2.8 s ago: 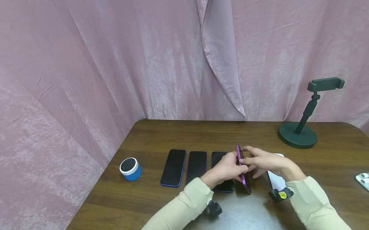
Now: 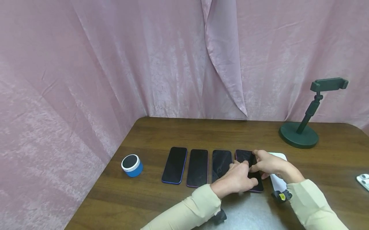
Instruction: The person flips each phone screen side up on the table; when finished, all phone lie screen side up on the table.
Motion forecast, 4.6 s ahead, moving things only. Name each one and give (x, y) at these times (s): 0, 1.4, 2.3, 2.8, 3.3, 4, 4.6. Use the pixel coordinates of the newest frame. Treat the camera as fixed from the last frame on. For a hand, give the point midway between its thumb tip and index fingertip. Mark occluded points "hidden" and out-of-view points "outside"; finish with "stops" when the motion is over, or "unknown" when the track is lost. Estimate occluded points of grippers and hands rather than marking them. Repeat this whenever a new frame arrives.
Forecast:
left hand: (251, 175) (252, 160) (278, 171) (282, 179) (280, 182) stops
right hand: (250, 160) (258, 148) (281, 150) (280, 155) (278, 155) (276, 152) (277, 149)

